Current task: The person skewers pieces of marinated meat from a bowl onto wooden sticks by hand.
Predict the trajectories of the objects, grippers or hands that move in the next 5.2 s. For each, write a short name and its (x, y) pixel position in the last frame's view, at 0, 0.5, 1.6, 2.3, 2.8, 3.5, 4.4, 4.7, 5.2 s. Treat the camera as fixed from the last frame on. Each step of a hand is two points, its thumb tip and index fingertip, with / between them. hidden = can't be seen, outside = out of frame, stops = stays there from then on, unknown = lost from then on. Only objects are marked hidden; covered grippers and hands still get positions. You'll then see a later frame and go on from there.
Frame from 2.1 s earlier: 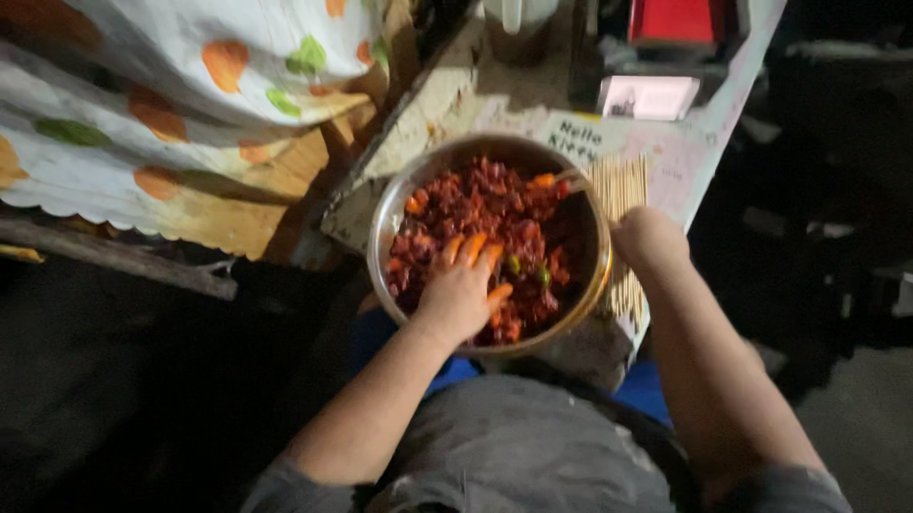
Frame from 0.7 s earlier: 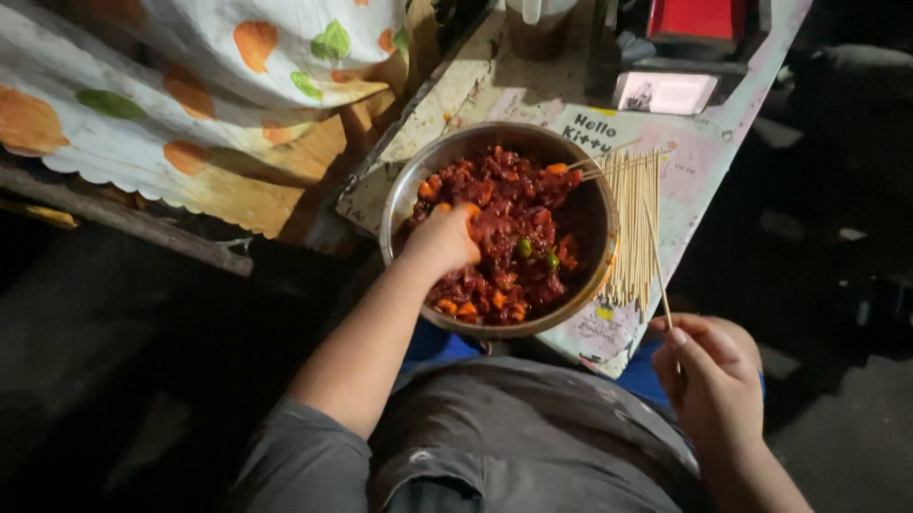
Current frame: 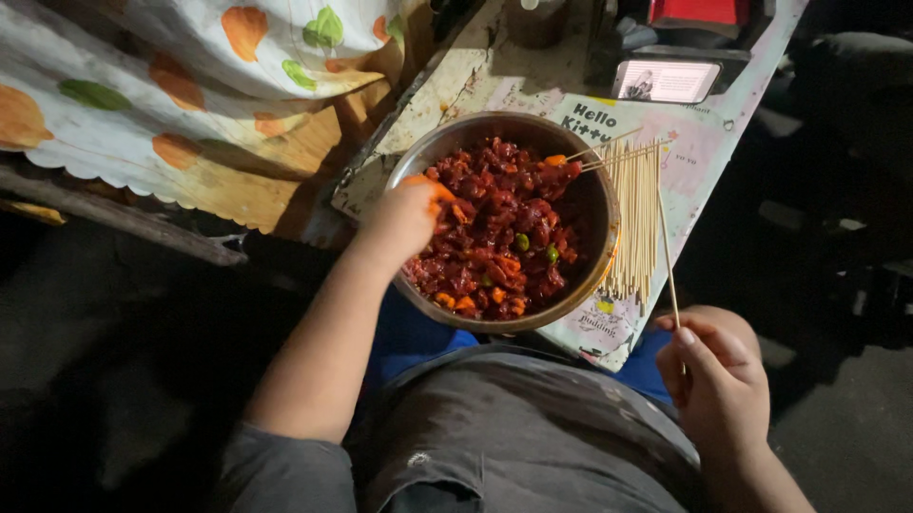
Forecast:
wooden skewer: (671, 278) (658, 285) (595, 276) (580, 269) (579, 276) (549, 282) (548, 292) stops
orange marinated fat piece: hidden hidden hidden (509, 232) (504, 220) (498, 210) (491, 210) (498, 213) (504, 224)
left hand: (433, 205)/(447, 198) (468, 255)/(471, 250) (487, 249)/(487, 239) (513, 241)/(516, 224) (506, 230)/(514, 203) (486, 198)/(509, 199) (478, 200)/(500, 202) (482, 201)/(507, 206) (491, 211)/(514, 225)
right hand: (686, 328)/(662, 322) (665, 335)/(645, 330) (620, 332)/(605, 334) (605, 324)/(592, 326) (596, 336)/(584, 332) (574, 340)/(568, 337) (574, 352)/(571, 344) stops

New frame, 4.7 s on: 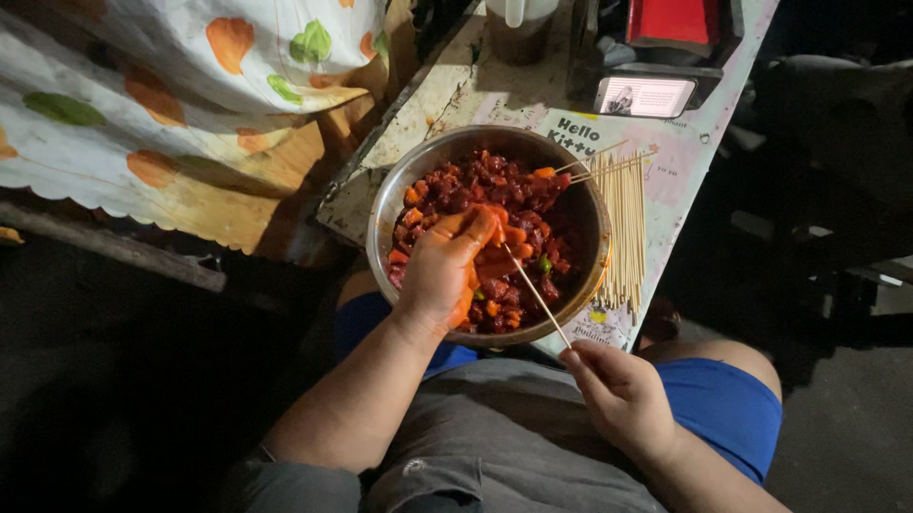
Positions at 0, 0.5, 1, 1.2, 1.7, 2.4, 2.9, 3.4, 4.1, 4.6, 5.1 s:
orange marinated fat piece: (495, 224) (502, 235) (509, 240) (508, 247) (505, 245) (510, 248) (504, 250) (500, 241) (495, 233) (493, 226) (502, 235)
left hand: (479, 212)/(503, 217) (489, 222)/(511, 235) (501, 233)/(522, 239) (509, 244)/(525, 251) (496, 237)/(518, 245) (506, 242)/(520, 238) (494, 238)/(513, 231) (485, 224)/(513, 220) (482, 221)/(505, 218) (479, 215)/(502, 208) (491, 224)/(511, 218)
right hand: (570, 363)/(567, 355) (571, 364)/(566, 361) (569, 362)/(568, 352) (570, 364)/(566, 361) (565, 356)/(562, 343) (571, 352)/(569, 328) (580, 343)/(562, 344) (570, 347)/(554, 355) (564, 344)/(569, 333) (564, 352)/(567, 342) (564, 351)/(564, 345)

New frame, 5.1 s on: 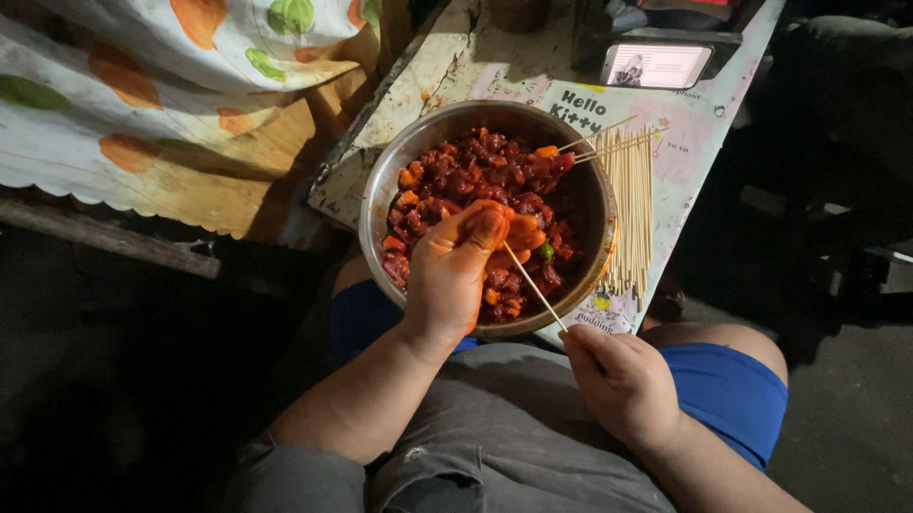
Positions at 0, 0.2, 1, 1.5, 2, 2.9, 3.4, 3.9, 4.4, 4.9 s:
wooden skewer: (534, 285) (531, 288) (531, 289) (535, 289) (543, 291) (530, 295) (538, 301) (531, 298) (527, 290) (508, 302)
orange marinated fat piece: (501, 225) (493, 221) (488, 222) (501, 234) (516, 244) (492, 236) (498, 246) (506, 245) (498, 245) (471, 254)
left hand: (488, 214)/(510, 206) (475, 207)/(500, 199) (468, 205)/(492, 192) (484, 218)/(506, 211) (499, 226)/(525, 225) (480, 221)/(511, 231) (485, 226)/(515, 233) (489, 231)/(516, 228) (476, 223)/(498, 213) (443, 204)/(456, 217)
right hand: (567, 346)/(567, 340) (567, 346)/(570, 340) (563, 345)/(567, 339) (568, 348)/(570, 336) (569, 350)/(571, 341) (562, 347)/(550, 342) (565, 344)/(561, 336) (573, 347)/(564, 363) (563, 339)/(558, 332) (549, 348)/(545, 338)

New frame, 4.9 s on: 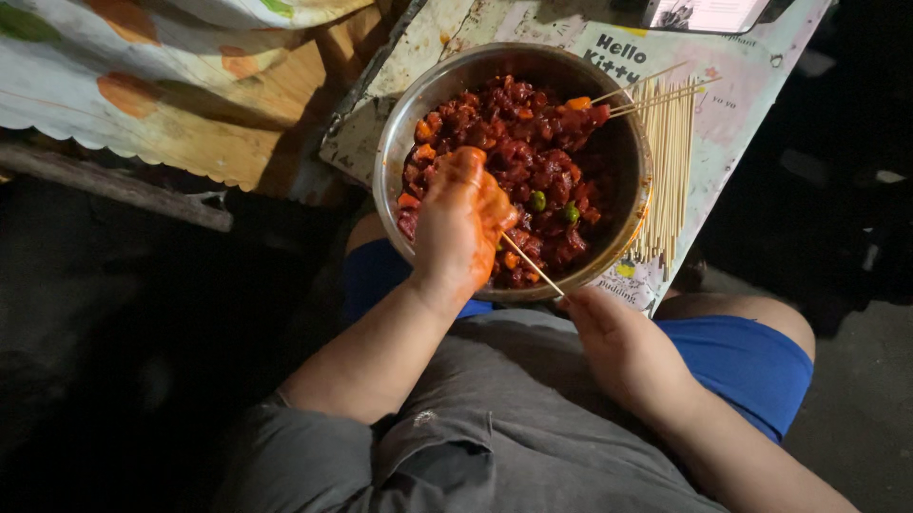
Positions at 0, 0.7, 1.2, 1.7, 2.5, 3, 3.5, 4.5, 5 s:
wooden skewer: (531, 264) (584, 238) (590, 235) (584, 231) (583, 239) (575, 240) (556, 246) (561, 252) (561, 256)
red marinated meat piece: hidden hidden hidden (486, 162) (495, 141) (510, 161) (520, 167) (530, 184) (539, 193)
left hand: (467, 155)/(480, 169) (461, 184)/(466, 173) (515, 152)/(506, 145) (484, 161)/(500, 142) (493, 158)/(511, 133) (499, 145)/(524, 155) (508, 155)/(529, 159) (509, 167)/(545, 177) (538, 192)/(550, 196)
right hand: (572, 313)/(567, 302) (607, 301)/(594, 296) (614, 306)/(602, 300) (610, 304)/(599, 297) (609, 307)/(597, 300) (604, 311)/(593, 306) (591, 321)/(589, 317) stops

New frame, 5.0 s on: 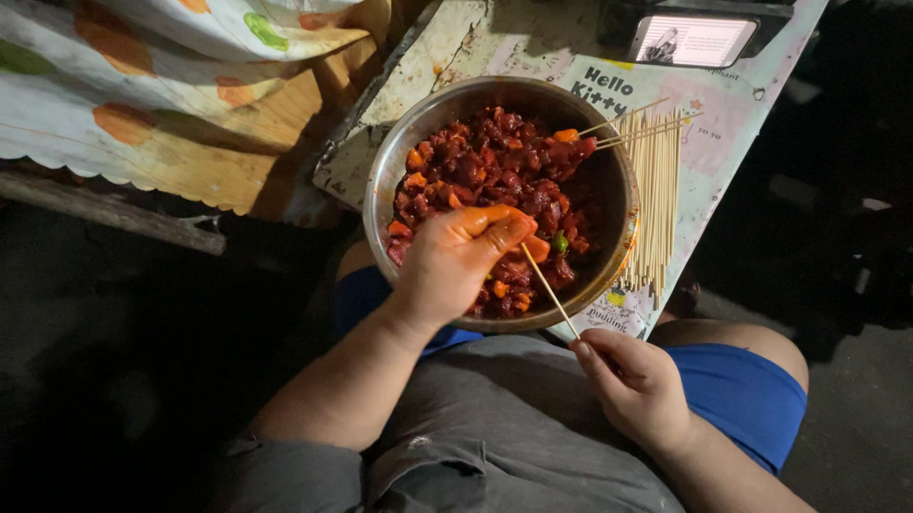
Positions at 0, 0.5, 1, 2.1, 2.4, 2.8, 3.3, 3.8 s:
wooden skewer: (549, 288) (560, 279) (573, 274) (561, 286) (560, 285) (564, 288) (553, 271) (553, 245)
red marinated meat piece: (524, 229) (539, 249) (551, 231) (536, 238) (536, 240) (543, 241) (534, 220) (556, 252)
left hand: (522, 229)/(535, 232) (533, 255)/(547, 225) (501, 203)/(508, 179) (514, 208)/(538, 200) (512, 212)/(533, 205) (531, 222)/(553, 220) (514, 203)/(539, 192) (559, 248)/(571, 230)
right hand: (580, 354)/(577, 348) (592, 349)/(585, 341) (601, 347)/(590, 344) (595, 355)/(585, 351) (595, 357)/(584, 349) (594, 353)/(582, 346) (577, 337)/(569, 331) (574, 316)/(568, 307)

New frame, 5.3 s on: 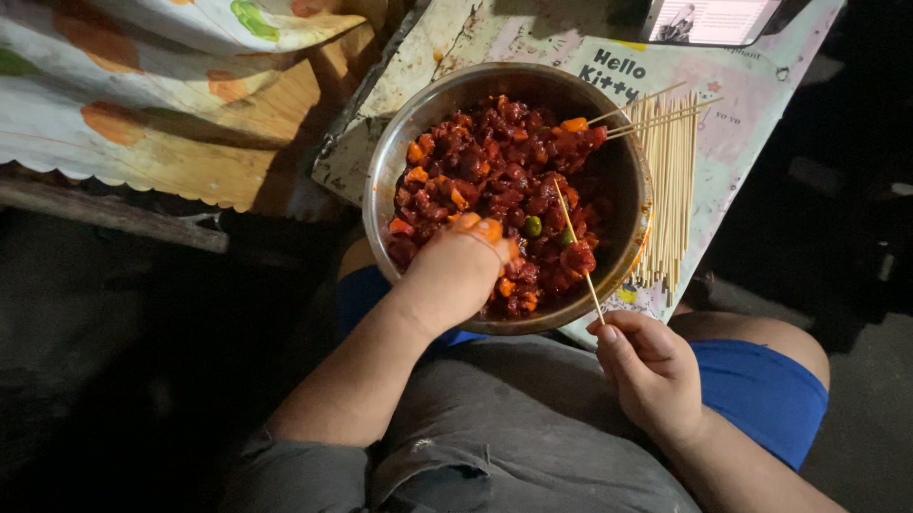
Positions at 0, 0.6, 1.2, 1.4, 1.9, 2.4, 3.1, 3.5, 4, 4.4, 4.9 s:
wooden skewer: (581, 261) (580, 260) (546, 271) (545, 271) (549, 276) (556, 276) (568, 264) (575, 260) (580, 259) (565, 263) (547, 272)
red marinated meat piece: (578, 258) (577, 258) (547, 276) (546, 276) (549, 277) (556, 276) (569, 273) (575, 264) (579, 266) (567, 269) (549, 279)
dark red marinated meat piece: hidden (477, 216) (497, 194) (496, 195) (506, 201) (531, 218) (558, 246) (566, 239) (570, 241) (555, 246) (536, 256)
small marinated meat piece: hidden hidden hidden hidden hidden hidden hidden hidden hidden (510, 215) (499, 196)
left hand: (498, 258)/(505, 255) (505, 233)/(502, 216) (478, 174)/(505, 176) (480, 176)/(503, 176) (493, 185)/(518, 179) (513, 209)/(535, 201) (508, 212)/(539, 213) (490, 224)/(484, 214) (516, 272)/(509, 255) (500, 217)/(511, 202) (487, 183)/(504, 177)
right hand: (608, 332)/(595, 325) (608, 334)/(595, 329) (587, 343)/(580, 337) (586, 343)/(577, 336) (587, 342)/(580, 336) (586, 348)/(582, 341) (596, 340)/(587, 333) (602, 336)/(590, 328) (605, 334)/(595, 326) (597, 338)/(587, 330) (584, 342)/(580, 332)

